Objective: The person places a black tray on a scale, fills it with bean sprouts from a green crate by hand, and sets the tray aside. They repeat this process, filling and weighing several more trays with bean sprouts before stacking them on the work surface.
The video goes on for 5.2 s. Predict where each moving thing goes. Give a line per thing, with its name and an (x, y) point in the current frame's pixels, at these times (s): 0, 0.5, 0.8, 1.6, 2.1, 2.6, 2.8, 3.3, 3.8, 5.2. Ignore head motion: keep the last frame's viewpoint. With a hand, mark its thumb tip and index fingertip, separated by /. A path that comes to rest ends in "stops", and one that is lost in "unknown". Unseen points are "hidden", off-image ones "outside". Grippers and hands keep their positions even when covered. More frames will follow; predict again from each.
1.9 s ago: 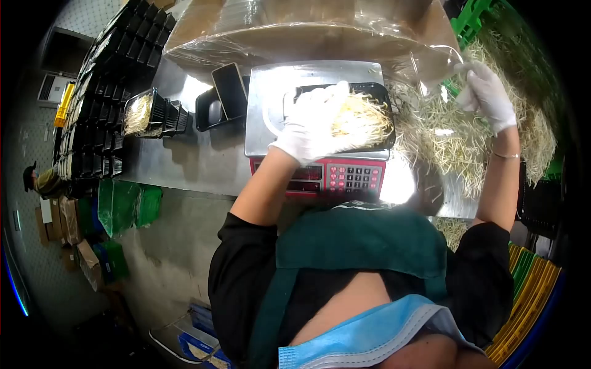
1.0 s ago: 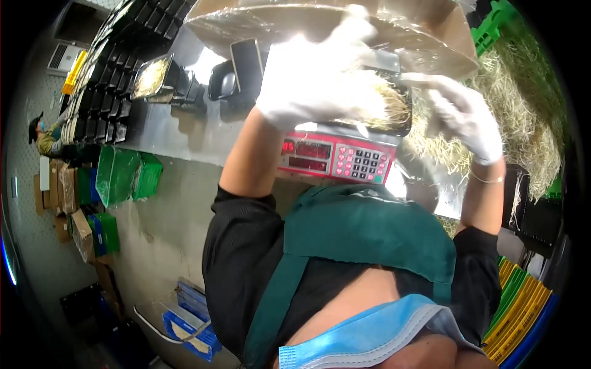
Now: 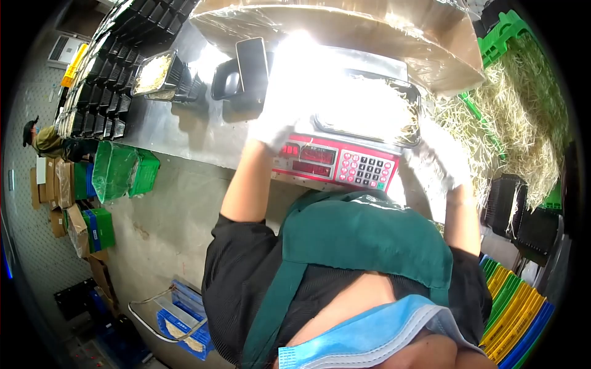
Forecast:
black plastic tray: (367, 108) (363, 106) (361, 108) (141, 67) (146, 70) stops
black plastic tray: hidden hidden hidden hidden (502, 157) (295, 104) (349, 91) (343, 103) stops
clear plastic lid: (367, 106) (363, 104) (358, 107) (137, 67) stops
bunch of bean sprouts: hidden hidden hidden hidden hidden hidden (501, 97) (503, 93) (497, 92) (444, 147)
left hand: (314, 92)/(317, 89) (325, 179)/(336, 159) (377, 141)/(381, 158) (132, 80)/(141, 79) (361, 105)/(346, 77) (287, 97)/(282, 90) (420, 119)/(416, 108) (502, 95)/(478, 82) (492, 74)/(485, 76) (425, 174)/(423, 165)
right hand: (421, 118)/(414, 124) (428, 95)/(437, 73) (338, 61)/(347, 43) (506, 211)/(512, 209) (488, 191)/(490, 184) (519, 152)/(529, 135) (515, 101)/(523, 94) (514, 84)/(516, 86) (504, 87)/(511, 87) (450, 109)/(454, 109)

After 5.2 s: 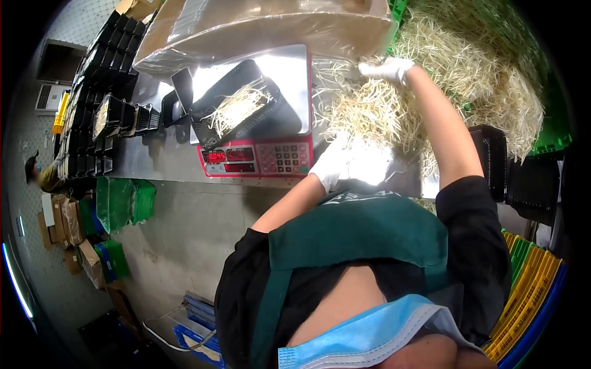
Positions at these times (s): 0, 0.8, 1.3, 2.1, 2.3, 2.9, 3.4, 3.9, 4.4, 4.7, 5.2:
black plastic tray: (235, 105) (235, 105) (235, 105) (323, 94) (285, 94) (273, 87) (271, 88) (271, 88) (270, 85) (272, 92) (277, 97)
bunch of bean sprouts: (371, 113) (364, 105) (378, 107) (378, 107) (378, 107) (378, 107) (378, 107) (391, 123) (379, 98) (381, 94) (390, 91)
left hand: (354, 147)/(355, 138) (360, 148)/(354, 140) (203, 118)/(155, 103) (286, 108)/(281, 82) (254, 109)/(249, 86) (233, 96)/(233, 83) (290, 188)/(286, 179) (377, 134)/(380, 94) (231, 90)/(216, 68) (234, 110)/(227, 91) (237, 116)/(233, 96)
right hand: (364, 70)/(380, 70) (376, 91)/(393, 56) (443, 76)/(445, 61) (335, 111)/(328, 75) (288, 105)/(270, 66) (325, 158)/(325, 137) (409, 155)/(439, 149) (349, 174)/(344, 166) (363, 112)/(396, 77) (381, 94)/(401, 55) (390, 103)/(406, 75)

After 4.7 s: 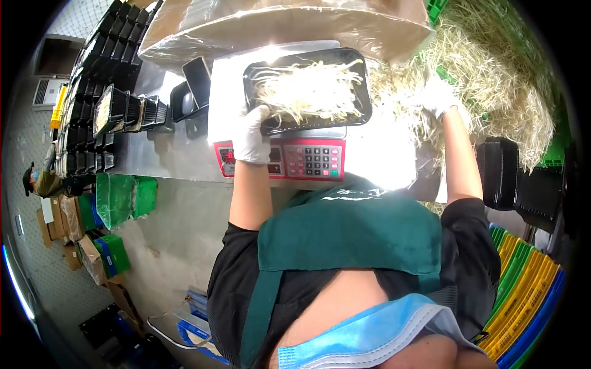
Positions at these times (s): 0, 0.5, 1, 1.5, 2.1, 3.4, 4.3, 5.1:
black plastic tray: (307, 90) (308, 96) (351, 88) (326, 97) (331, 99) (319, 104) (282, 104) (284, 112)
bunch of bean sprouts: (406, 97) (415, 95) (348, 81) (336, 90) (349, 94) (336, 99) (289, 101) (284, 112)
left hand: (267, 108)/(258, 86) (268, 115)/(261, 92) (318, 91)/(295, 55) (348, 114)/(320, 46) (335, 108)/(323, 83) (355, 132)/(324, 72) (290, 119)/(276, 79) (369, 185)/(365, 181)
right hand: (409, 99)/(430, 62) (418, 109)/(434, 82) (375, 85)/(361, 35) (349, 116)/(339, 70) (414, 90)/(396, 71) (367, 83)/(364, 49) (331, 70)/(323, 58) (350, 110)/(359, 58)

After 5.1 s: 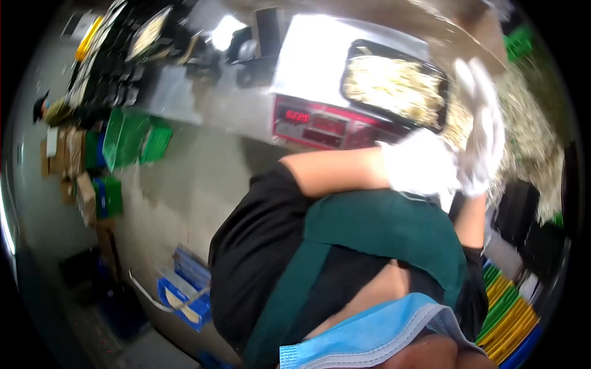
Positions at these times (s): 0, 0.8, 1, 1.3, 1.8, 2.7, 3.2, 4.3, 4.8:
black plastic tray: (395, 88) (408, 87) (404, 85) (397, 82) (399, 84) (397, 86) (402, 85) (366, 75) (389, 72)
bunch of bean sprouts: (395, 88) (417, 92) (410, 88) (403, 85) (403, 85) (401, 88) (408, 86) (379, 81) (402, 79)
handful of bean sprouts: hidden (470, 132) (487, 114) (422, 88) (418, 88) hidden hidden hidden hidden
left hand: (441, 186)/(437, 180) (402, 102)/(401, 75) (395, 84)/(395, 48) (426, 104)/(434, 58) (425, 115)/(430, 62) (413, 101)/(422, 73) (417, 105)/(423, 81) (383, 100)/(376, 56) (405, 101)/(405, 52)
right hand: (464, 113)/(477, 73) (471, 144)/(479, 121) (495, 127)/(501, 95) (446, 97)/(423, 57) (467, 105)/(454, 77) (421, 110)/(421, 56) (469, 133)/(473, 120) outside (442, 33)/(444, 32)

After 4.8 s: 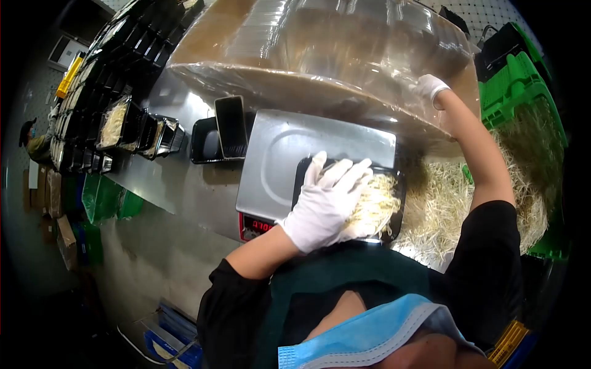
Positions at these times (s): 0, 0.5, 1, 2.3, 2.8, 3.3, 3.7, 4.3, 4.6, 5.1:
black plastic tray: (349, 200) (347, 199) (350, 208) (350, 208) (352, 196) (348, 207) (346, 206) (331, 203) (105, 148) (93, 136)
clear plastic lid: hidden hidden (396, 86) (353, 219) (352, 198) (347, 208) (346, 204) (327, 204) (211, 171) (88, 135)
bunch of bean sprouts: (362, 203) (360, 201) (355, 206) (355, 206) (352, 197) (348, 206) (346, 207) (327, 203) (211, 171) (89, 137)
left hand: (362, 228)/(368, 176) (365, 227)/(366, 170) (362, 257)/(349, 172) (325, 200)/(331, 178) (319, 159)/(315, 143) (298, 207)/(303, 202) (304, 244)/(317, 250) (332, 215)/(340, 212) (86, 135)/(98, 129) (108, 165)/(113, 162)
right hand: (413, 100)/(415, 98) (374, 87)/(362, 72) (413, 58)/(411, 55) (427, 209)/(426, 186) (395, 172)/(390, 166) (393, 230)/(381, 221) (410, 214)/(418, 208) (336, 148)/(343, 117) (463, 227)/(482, 213) (484, 262)/(489, 265)

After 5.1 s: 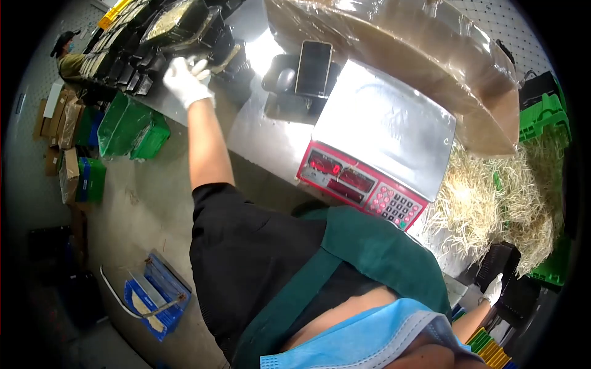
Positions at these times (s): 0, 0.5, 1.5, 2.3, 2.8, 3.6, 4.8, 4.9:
black plastic tray: (175, 20) (174, 23) (173, 29) (237, 14) stops
black plastic tray: (497, 266) (526, 254) (479, 160) (423, 140) (446, 145) (415, 147) (402, 141) (402, 141)
clear plastic lid: (170, 18) (169, 21) (168, 27) (210, 14) (270, 5) stops
handful of bean sprouts: hidden hidden hidden hidden (458, 183) (433, 163) stops
left hand: (178, 54)/(184, 56) (210, 81)/(207, 79) (175, 2)/(163, 6) outside (420, 151)/(417, 105) (391, 143)/(373, 106) (448, 187)/(450, 167) (444, 193)/(447, 170)
right hand: (495, 270)/(497, 275) (510, 269)/(513, 270) (467, 195)/(470, 192) (472, 188)/(498, 165) (463, 198)/(470, 181) (476, 224)/(489, 197) (480, 208)/(496, 188) (479, 209)/(495, 191)

